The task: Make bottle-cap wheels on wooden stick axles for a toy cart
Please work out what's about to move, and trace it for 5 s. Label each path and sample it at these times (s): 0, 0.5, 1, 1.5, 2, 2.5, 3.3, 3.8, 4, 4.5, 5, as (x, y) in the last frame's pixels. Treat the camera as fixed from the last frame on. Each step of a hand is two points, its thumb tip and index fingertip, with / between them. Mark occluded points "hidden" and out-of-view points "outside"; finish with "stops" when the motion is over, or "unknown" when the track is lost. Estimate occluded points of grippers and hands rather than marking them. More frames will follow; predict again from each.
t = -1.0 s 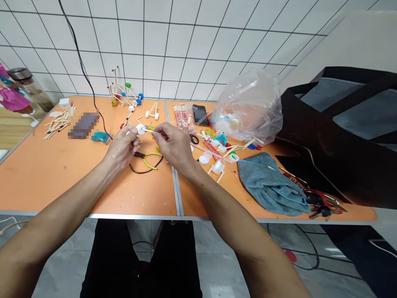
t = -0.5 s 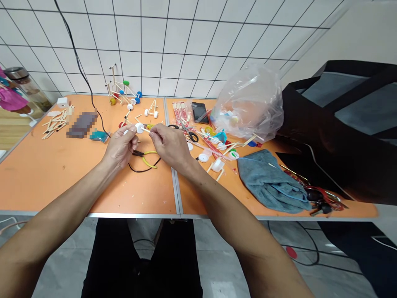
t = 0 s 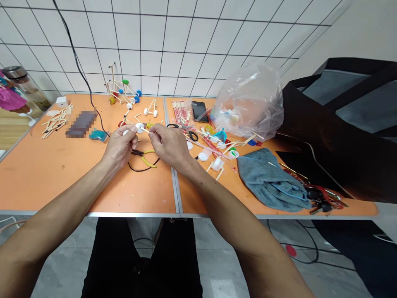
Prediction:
white bottle cap with green logo: (203, 156) (203, 156) (203, 156) (203, 156) (203, 156) (203, 156) (203, 156) (203, 156) (203, 156) (181, 145) (153, 131)
white bottle cap with dark print: (126, 132) (125, 134) (125, 135) (126, 133) (133, 138) (134, 140) (135, 137) (129, 138) (130, 138) (130, 138) (134, 139)
white bottle cap with hole: (140, 127) (139, 128) (139, 129) (140, 129) (141, 132) (150, 147) stops
short wooden stick: (146, 130) (144, 133) (142, 134) (143, 133) hidden hidden (148, 129) (138, 134) (139, 134) (140, 134) (142, 137)
left hand: (144, 124)/(135, 130) (142, 126)/(137, 131) (141, 128)/(138, 132) (144, 126)/(138, 131) (135, 128)/(138, 127) (137, 132)/(145, 127) (139, 130)/(144, 126) (139, 128)/(135, 129) (138, 128)/(136, 130) (137, 128)/(136, 130) (140, 128)/(142, 131)
right hand: (149, 133)/(147, 137) (144, 135)/(144, 141) (141, 134)/(143, 141) (144, 134)/(146, 141) (158, 128)/(147, 126) (156, 131)/(147, 132) (153, 135)/(143, 127) (184, 130)/(179, 136) (207, 151)/(204, 154) (191, 147)/(193, 151) (152, 129)/(154, 129)

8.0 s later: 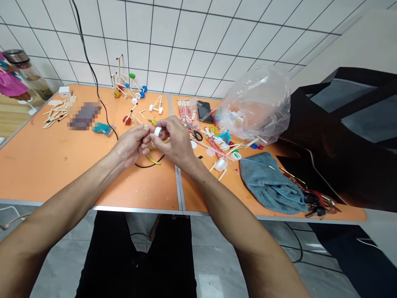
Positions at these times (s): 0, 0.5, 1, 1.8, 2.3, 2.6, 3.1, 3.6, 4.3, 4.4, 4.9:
white bottle cap with green logo: (158, 132) (154, 132) (147, 123) (144, 121) (144, 120) (144, 120) (145, 120) (143, 119) (149, 129) (149, 130) (147, 127)
white bottle cap with dark print: hidden hidden (156, 137) (156, 137) (156, 137) (156, 137) (156, 137) (159, 132) (164, 125) (164, 125) (158, 136)
white bottle cap with hole: (155, 144) (155, 144) (155, 144) (155, 144) (155, 144) (152, 142) (174, 141) hidden hidden hidden hidden
left hand: (151, 126)/(150, 130) (151, 128)/(145, 134) (150, 122)/(135, 128) (145, 121)/(133, 125) (141, 121)/(133, 125) (140, 121)/(133, 124) (142, 121)/(134, 126) (144, 119)/(132, 124) (148, 128)/(142, 132) (149, 129)/(143, 133) (145, 126)/(136, 131)
right hand: (151, 135)/(151, 130) (147, 133)/(145, 128) (162, 128)/(156, 125) (156, 135)/(153, 140) (159, 137)/(154, 141) (153, 141)/(151, 145) (177, 132)/(172, 135) (157, 134)/(154, 139) (161, 123)/(166, 124) (162, 122)/(167, 124) (155, 138)/(152, 134)

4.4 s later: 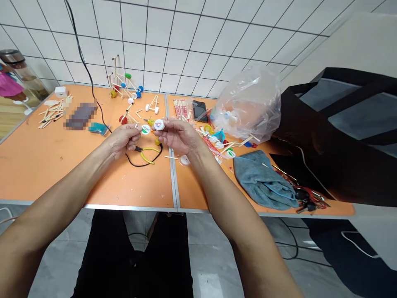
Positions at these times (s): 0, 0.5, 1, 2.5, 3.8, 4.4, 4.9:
white bottle cap with green logo: (145, 129) (143, 127) (144, 127) (151, 146) (141, 121) stops
white bottle cap with dark print: (159, 124) (154, 136) (148, 140) stops
short wooden stick: hidden hidden hidden (149, 134) (148, 126) stops
left hand: (145, 128)/(139, 132) (141, 125)/(132, 130) (144, 124)/(135, 130) (157, 143)/(144, 148) (139, 120)/(139, 121) (142, 120)/(138, 121) (145, 117)/(138, 119)
right hand: (157, 121)/(162, 123) (151, 137)/(148, 133) (147, 132)/(144, 122) (149, 132)/(145, 131) (151, 127)/(148, 130) (150, 127)/(148, 131) (147, 128)/(145, 131)

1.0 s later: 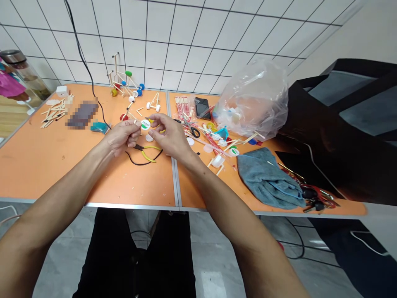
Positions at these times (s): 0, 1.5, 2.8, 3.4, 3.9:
white bottle cap with green logo: (145, 125) (152, 144) (142, 120) stops
short wooden stick: hidden (150, 132) (149, 124) stops
left hand: (146, 122)/(136, 128) (158, 141)/(146, 146) (140, 119)/(140, 119) (143, 118)/(139, 120) (146, 115)/(139, 118)
right hand: (148, 131)/(146, 120) (150, 130)/(146, 129) (152, 125)/(150, 129) (152, 126)/(149, 129) (148, 126)/(147, 129)

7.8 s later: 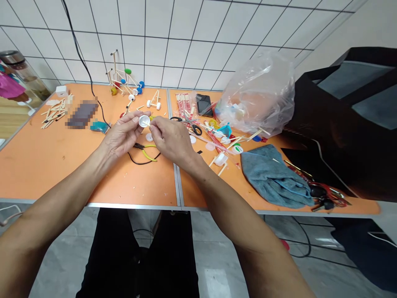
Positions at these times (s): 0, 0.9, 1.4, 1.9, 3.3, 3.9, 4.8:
left hand: (143, 117)/(140, 115) (144, 117)/(142, 117) (146, 117)/(143, 120) (146, 116)/(143, 119) (148, 114)/(144, 115) (148, 114)/(145, 116) (147, 120)/(148, 115)

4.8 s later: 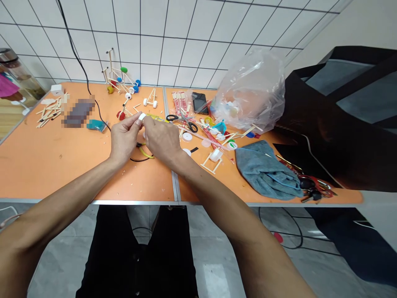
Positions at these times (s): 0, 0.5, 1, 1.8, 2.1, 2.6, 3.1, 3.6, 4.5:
white bottle cap with green logo: (142, 117) (142, 117) (143, 118) (142, 117) (143, 119) (145, 119) (149, 122) (148, 124) (150, 121)
left hand: (144, 118)/(146, 113) (144, 117)/(144, 113) (143, 120)/(146, 113) (145, 117)/(145, 114) (146, 120)/(148, 116) (148, 119)/(147, 115) (149, 118)/(149, 118) (150, 122)/(152, 119) (151, 121)/(149, 117)
right hand: (148, 126)/(144, 126) (144, 122)/(140, 127) (143, 123)/(142, 129) (145, 123)/(142, 128) (149, 127)/(144, 127) (145, 120)/(144, 130) (144, 119)/(152, 130) (142, 122)/(154, 132) (145, 112)/(155, 121)

